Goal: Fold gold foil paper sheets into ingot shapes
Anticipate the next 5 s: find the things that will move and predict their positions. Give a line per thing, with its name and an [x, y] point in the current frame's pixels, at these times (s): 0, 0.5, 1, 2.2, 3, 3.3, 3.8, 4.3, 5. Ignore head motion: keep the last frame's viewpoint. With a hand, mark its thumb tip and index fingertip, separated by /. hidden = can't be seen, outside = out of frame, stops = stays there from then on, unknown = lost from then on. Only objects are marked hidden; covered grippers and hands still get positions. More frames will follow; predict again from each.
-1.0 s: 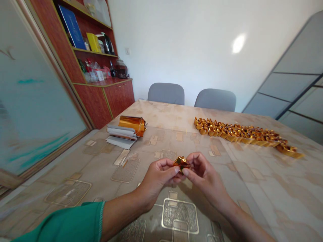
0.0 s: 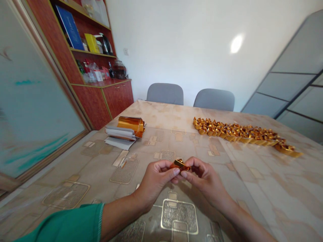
folded gold foil paper: [180, 165] [180, 166] [178, 163] [181, 164] [181, 166] [183, 168] [184, 176] [177, 171] [180, 178]
left hand: [183, 170]/[179, 174] [182, 170]/[177, 172] [182, 170]/[180, 169] [180, 167]/[179, 169] [179, 165]/[176, 163] [177, 167]/[174, 167] [178, 172]/[179, 174] [176, 163]/[174, 166] [182, 173]/[181, 175]
right hand: [182, 171]/[185, 172] [183, 170]/[185, 174] [182, 170]/[183, 173] [184, 169]/[186, 164] [183, 167]/[188, 169] [184, 171]/[187, 174] [189, 175]/[187, 182] [192, 167]/[183, 174] [186, 172]/[186, 182]

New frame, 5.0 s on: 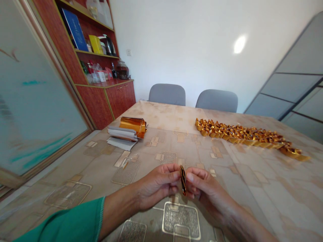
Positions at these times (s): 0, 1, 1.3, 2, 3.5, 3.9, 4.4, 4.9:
folded gold foil paper: [183, 180] [185, 178] [185, 180] [183, 179] [181, 173] [186, 164] [186, 174] [184, 172]
left hand: [184, 175]/[183, 177] [180, 174]/[176, 174] [181, 175]/[178, 168] [182, 174]/[180, 169] [180, 166]/[181, 164] [184, 175]/[182, 165] [181, 168]/[182, 163] [179, 168]/[180, 163]
right hand: [188, 174]/[189, 185] [191, 172]/[193, 181] [189, 173]/[194, 187] [189, 172]/[196, 183] [190, 173]/[185, 172] [192, 169]/[188, 165] [190, 168]/[182, 168] [191, 171]/[185, 173]

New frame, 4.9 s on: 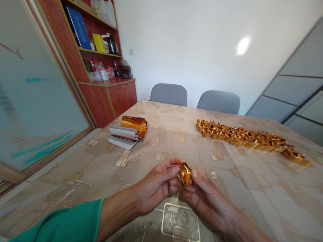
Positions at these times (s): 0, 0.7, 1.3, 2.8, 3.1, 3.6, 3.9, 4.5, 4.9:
folded gold foil paper: [185, 174] [185, 178] [179, 181] [178, 177] [176, 170] [182, 168] [181, 169] [183, 167] [186, 168]
left hand: [180, 170]/[180, 164] [183, 173]/[184, 169] [183, 182]/[183, 173] [180, 173]/[179, 173] [186, 175]/[182, 171] [181, 166]/[180, 161] [179, 172]/[178, 169] [177, 164]/[173, 166] [177, 179]/[178, 176]
right hand: [192, 173]/[186, 175] [192, 175]/[192, 183] [189, 177]/[188, 187] [185, 174]/[186, 176] [188, 170]/[193, 178] [190, 169]/[185, 166] [190, 171]/[184, 179] [190, 172]/[189, 179] [199, 167]/[196, 169]

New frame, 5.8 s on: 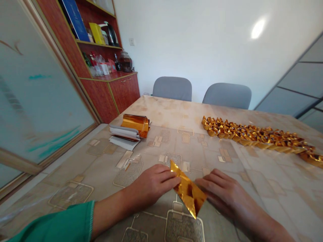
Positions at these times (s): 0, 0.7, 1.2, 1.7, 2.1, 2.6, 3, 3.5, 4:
left hand: [174, 187]/[181, 182] [178, 210]/[182, 211] [186, 196]/[180, 194] [183, 191]/[184, 181] [185, 196]/[180, 200] [187, 191]/[184, 190] [184, 191]/[184, 192] [183, 190]/[185, 192] [186, 192]/[187, 184]

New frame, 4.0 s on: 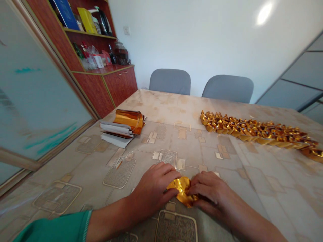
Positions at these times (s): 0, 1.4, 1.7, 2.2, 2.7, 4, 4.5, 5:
folded gold foil paper: [183, 190] [184, 189] [187, 189] [188, 190] [185, 188] [190, 184] [184, 173] [186, 172]
left hand: [180, 191]/[182, 182] [178, 190]/[179, 192] [174, 201]/[181, 200] [181, 194]/[181, 193] [183, 189]/[181, 184] [189, 190]/[185, 189] [189, 170]/[182, 172] [187, 168]/[182, 168]
right hand: [190, 200]/[187, 201] [191, 187]/[190, 187] [191, 189]/[189, 185] [193, 184]/[192, 188] [197, 185]/[191, 181] [193, 183]/[195, 189] [213, 163]/[209, 156] [188, 188]/[181, 183]

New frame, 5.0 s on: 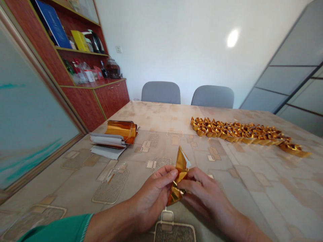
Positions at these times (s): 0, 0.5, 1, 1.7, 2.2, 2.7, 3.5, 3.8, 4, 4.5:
folded gold foil paper: [180, 176] [180, 178] [182, 178] [184, 181] [181, 178] [179, 173] stops
left hand: [180, 172]/[176, 172] [180, 173]/[177, 173] [182, 173]/[174, 175] [184, 176]/[175, 178] [185, 178]/[178, 179] [184, 179]/[179, 178] [183, 178]/[179, 181] [184, 178]/[179, 180] [184, 178]/[178, 182] [186, 180]/[179, 183]

